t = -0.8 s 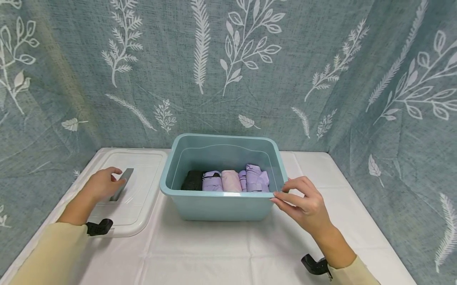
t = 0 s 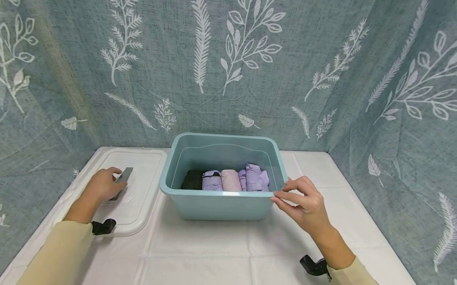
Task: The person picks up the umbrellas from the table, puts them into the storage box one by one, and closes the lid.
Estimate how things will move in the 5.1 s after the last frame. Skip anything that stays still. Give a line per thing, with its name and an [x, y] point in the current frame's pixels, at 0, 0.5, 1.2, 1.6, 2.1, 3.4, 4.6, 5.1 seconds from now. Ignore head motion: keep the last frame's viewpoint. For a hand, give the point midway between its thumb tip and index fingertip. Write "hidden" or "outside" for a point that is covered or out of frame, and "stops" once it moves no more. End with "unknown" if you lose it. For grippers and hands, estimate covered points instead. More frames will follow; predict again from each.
white plastic lid with gray handle: [121, 184] [121, 184] [121, 184] [121, 185] [121, 185] [115, 181] [122, 151] [152, 144]
left hand: [116, 176] [117, 177] [120, 179] [122, 180] [123, 180] [118, 175] [122, 143] [152, 140]

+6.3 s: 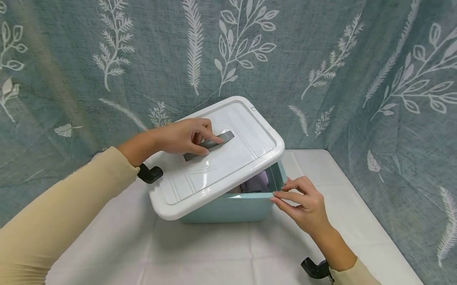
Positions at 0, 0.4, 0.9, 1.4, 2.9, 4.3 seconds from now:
white plastic lid with gray handle: [210, 150] [219, 155] [222, 157] [223, 160] stops
left hand: [207, 148] [217, 153] [219, 156] [220, 158] [219, 162] [168, 154]

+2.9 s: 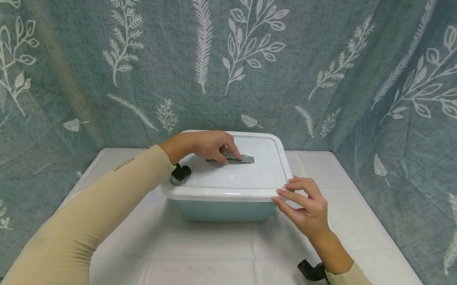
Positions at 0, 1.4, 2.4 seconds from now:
left hand: [225, 161] [174, 151] [174, 150]

